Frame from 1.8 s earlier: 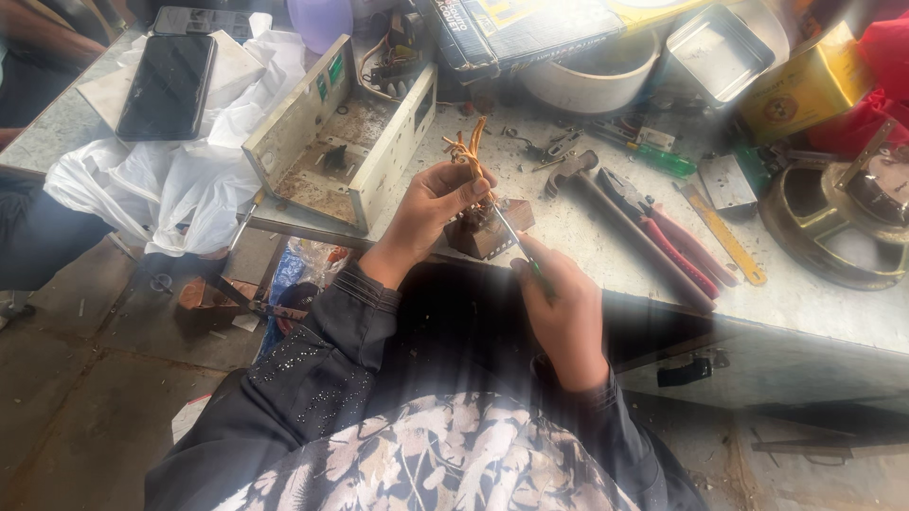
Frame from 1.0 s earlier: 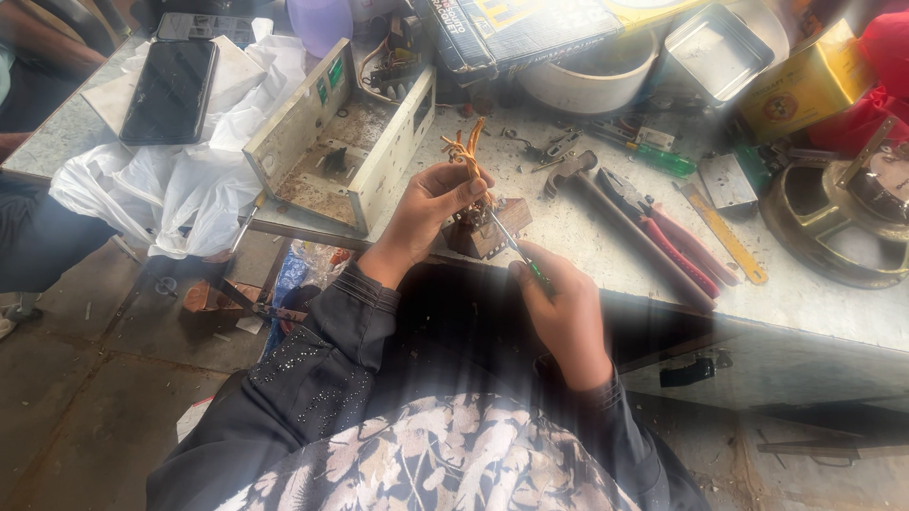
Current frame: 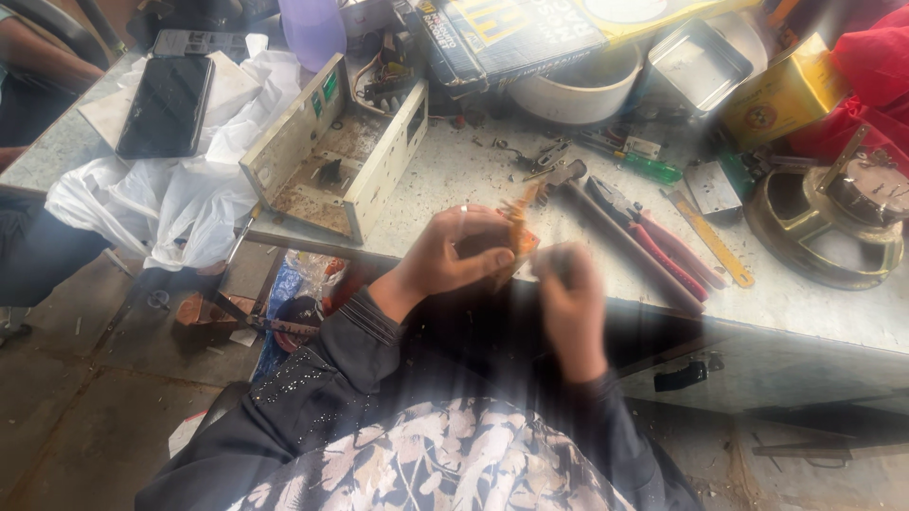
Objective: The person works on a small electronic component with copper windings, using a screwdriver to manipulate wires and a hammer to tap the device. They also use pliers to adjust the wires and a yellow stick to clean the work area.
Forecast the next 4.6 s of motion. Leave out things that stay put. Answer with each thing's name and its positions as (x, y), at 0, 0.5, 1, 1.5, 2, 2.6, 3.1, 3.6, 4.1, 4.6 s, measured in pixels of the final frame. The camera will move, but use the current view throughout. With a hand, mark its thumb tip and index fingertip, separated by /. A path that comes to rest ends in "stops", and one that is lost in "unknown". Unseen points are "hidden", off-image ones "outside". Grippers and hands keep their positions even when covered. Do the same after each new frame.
small copper-wound transformer with yellow wires: (497, 248) (500, 243) (508, 244) (514, 232) (510, 230) (519, 222) (519, 223) (516, 223) (512, 222) (508, 224)
green-handled screwdriver: (694, 275) (847, 307) (550, 258) (572, 253) (588, 238) (567, 257) (576, 258) stops
left hand: (513, 261)/(521, 235) (515, 277)/(518, 227) (515, 276)/(514, 228) (512, 267)/(516, 224) (501, 261)/(509, 214) (506, 247)/(508, 234) (506, 237)/(499, 226) (503, 234)/(501, 230) (509, 249)/(505, 238) (494, 238)/(494, 229)
right hand: (539, 260)/(542, 261) (812, 270)/(877, 248) (514, 262)/(530, 229) (541, 253)/(542, 248) (561, 240)/(564, 233) (533, 268)/(535, 245) (544, 254)/(546, 239) (551, 249)/(553, 238) (533, 251)/(537, 243) (549, 241)/(555, 242)

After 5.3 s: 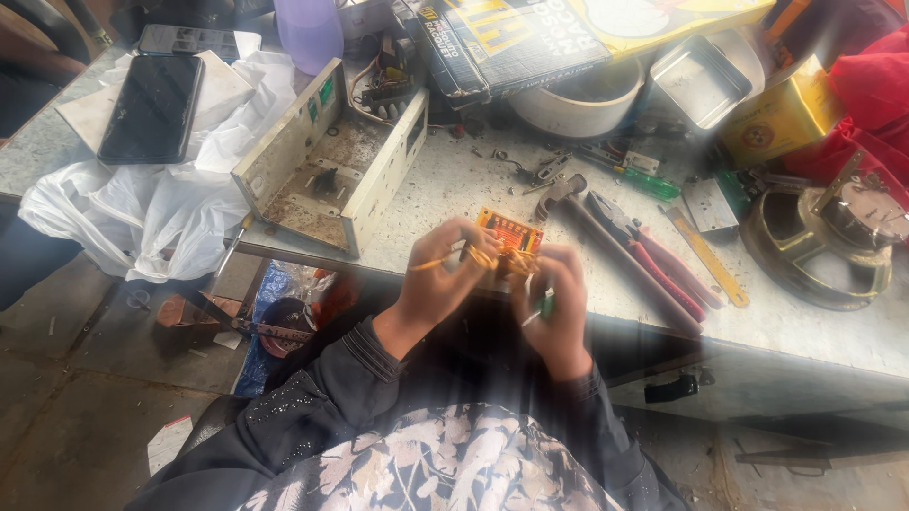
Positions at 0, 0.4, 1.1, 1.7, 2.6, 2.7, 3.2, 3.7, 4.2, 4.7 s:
green-handled screwdriver: (545, 304) (534, 302) (548, 285) (550, 297) (546, 291) (545, 293) (550, 304) (585, 282) (574, 287) (574, 293)
left hand: (497, 251)/(487, 249) (514, 279)/(490, 266) (497, 262)/(503, 247) (481, 251)/(484, 247) (475, 238)/(476, 234) (479, 243)/(479, 235) (489, 253)/(478, 249) (494, 245)/(482, 234) (500, 263)/(508, 246) (501, 260)/(500, 246)
right hand: (509, 276)/(524, 263) (507, 275)/(515, 264) (508, 270)/(522, 261) (514, 274)/(516, 266) (510, 269)/(514, 258) (510, 271)/(518, 250) (506, 280)/(521, 275) (550, 260)/(553, 258) (534, 266)/(542, 253) (521, 271)/(544, 262)

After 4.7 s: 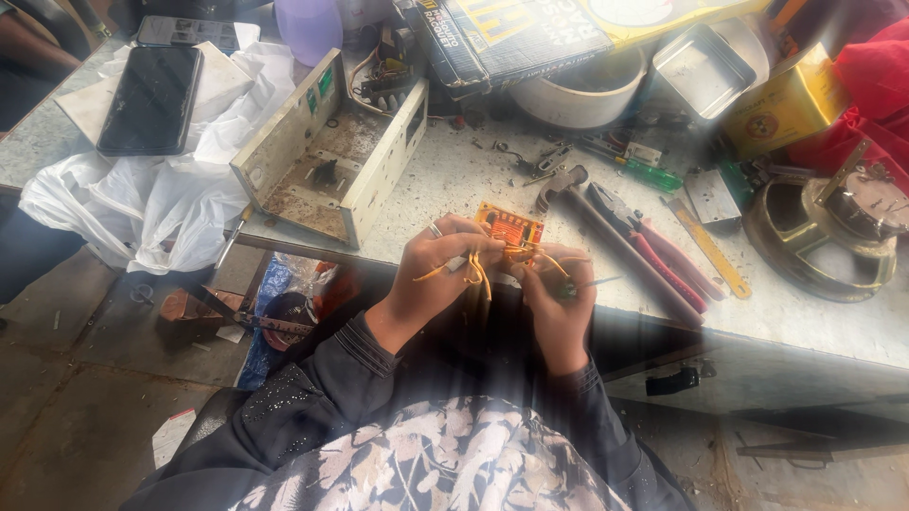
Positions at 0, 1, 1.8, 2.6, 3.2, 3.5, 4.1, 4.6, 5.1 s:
green-handled screwdriver: (572, 288) (572, 297) (588, 287) (594, 260) (537, 282) (526, 291) (580, 274) (537, 317) (621, 287)
left hand: (499, 255)/(497, 241) (496, 272)/(512, 252) (502, 272)/(499, 257) (503, 271)/(501, 257) (492, 261)/(487, 249) (490, 262)/(486, 256) (484, 250)/(478, 244) (505, 293)/(508, 222) (512, 286)/(489, 276)
right hand: (519, 267)/(541, 257) (527, 269)/(538, 272) (549, 264)/(560, 262) (569, 260)/(558, 239) (496, 280)/(526, 247) (490, 275)/(507, 255) (542, 260)/(544, 248) (506, 325)/(498, 292) (588, 293)/(606, 245)

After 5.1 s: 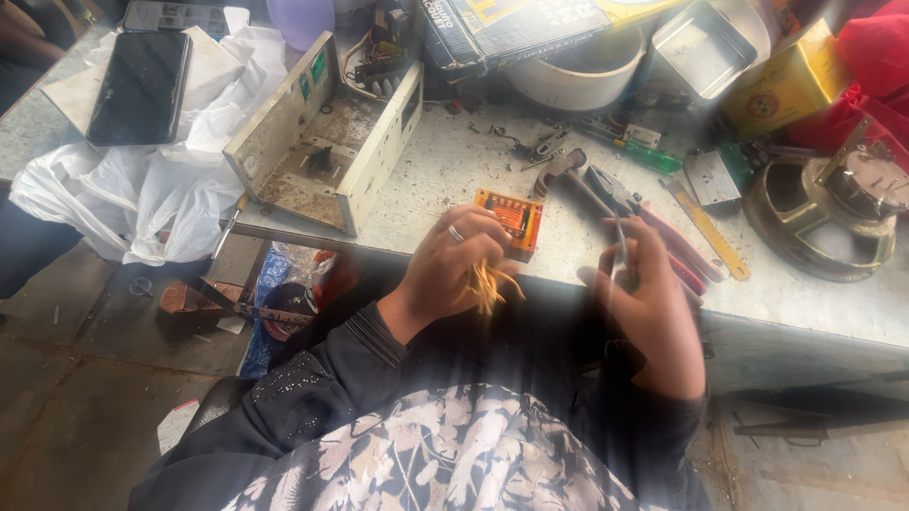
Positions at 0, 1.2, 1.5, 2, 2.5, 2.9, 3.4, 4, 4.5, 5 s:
small copper-wound transformer with yellow wires: (508, 221) (491, 211) (483, 208) (491, 209) (490, 205) (489, 212) (488, 207) (482, 198) stops
green-handled screwdriver: (623, 270) (579, 235) stops
claw hammer: (601, 206) (602, 211) (584, 206) (594, 183) (653, 171) (601, 179) (634, 202) (567, 199) (606, 176) (571, 195)
left hand: (515, 270)/(492, 260) (483, 182)/(471, 160) (490, 170)/(504, 164) (492, 165)/(511, 161) (489, 162)/(512, 159) (488, 172)/(509, 168) (485, 162)/(507, 159) (477, 154)/(501, 150) (474, 159)/(495, 149) (471, 153)/(493, 144)
right hand: (591, 277)/(608, 228) (608, 239)/(622, 213) (609, 227)/(623, 217) (662, 253)/(676, 200) (648, 270)/(665, 207) (637, 268)/(636, 214) (617, 272)/(633, 221) (599, 259)/(602, 203) (617, 254)/(631, 203) (556, 269)/(552, 212)

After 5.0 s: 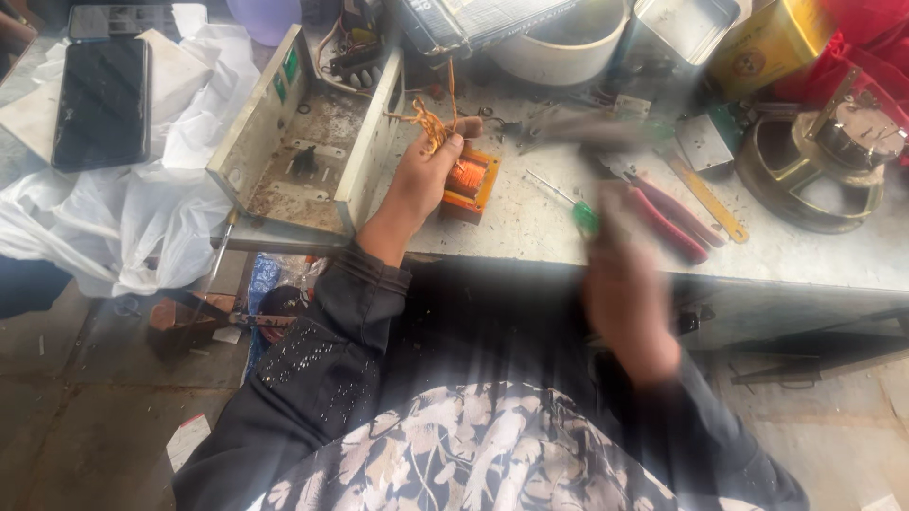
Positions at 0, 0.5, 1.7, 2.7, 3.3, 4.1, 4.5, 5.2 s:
small copper-wound transformer with yellow wires: (467, 182) (457, 176) (469, 200) (464, 178) (459, 166) (449, 157) (455, 151) (459, 167)
claw hammer: (605, 196) (549, 203) (577, 217) (637, 195) (548, 213) (500, 184) (489, 190) (593, 177)
left hand: (457, 137)/(479, 126) (445, 131)/(466, 119) (446, 201)/(437, 196) (442, 216)/(443, 194) (440, 209)/(445, 190) (443, 199)/(441, 178) (439, 194)/(431, 179) (441, 206)/(437, 190)
right hand: (561, 255)/(552, 196) (547, 243)/(549, 192) (578, 259)/(587, 203) (601, 264)/(601, 200) (547, 256)/(541, 195) (509, 220)/(494, 167) (507, 218)/(494, 160) (596, 201)/(597, 149)

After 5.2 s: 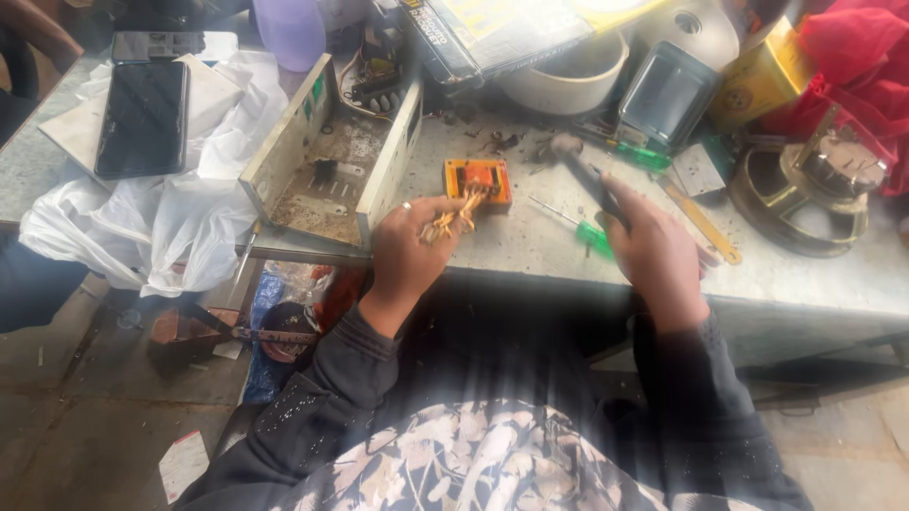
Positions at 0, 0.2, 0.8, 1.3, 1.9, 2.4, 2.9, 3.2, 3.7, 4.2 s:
small copper-wound transformer with yellow wires: (477, 185) (479, 195) (492, 194) (511, 192) (483, 151) (494, 178) (487, 203) (470, 195) stops
claw hammer: (602, 196) (592, 199) (630, 182) (758, 169) (689, 173) (621, 189) (605, 194) (593, 195) (598, 203) (662, 186)
left hand: (460, 220)/(457, 205) (471, 226)/(461, 201) (496, 235)/(474, 165) (531, 196)/(502, 161) (491, 169)/(456, 121) (499, 214)/(493, 136) (456, 196)/(432, 148) (488, 215)/(441, 159) (480, 236)/(445, 182) (475, 239)/(448, 175)
right hand: (605, 217)/(605, 170) (602, 222)/(595, 188) (635, 209)/(639, 178) (740, 196)/(772, 159) (683, 206)/(707, 162) (625, 218)/(639, 172) (611, 228)/(621, 180) (602, 231)/(607, 186) (612, 248)/(613, 202) (661, 243)/(672, 191)

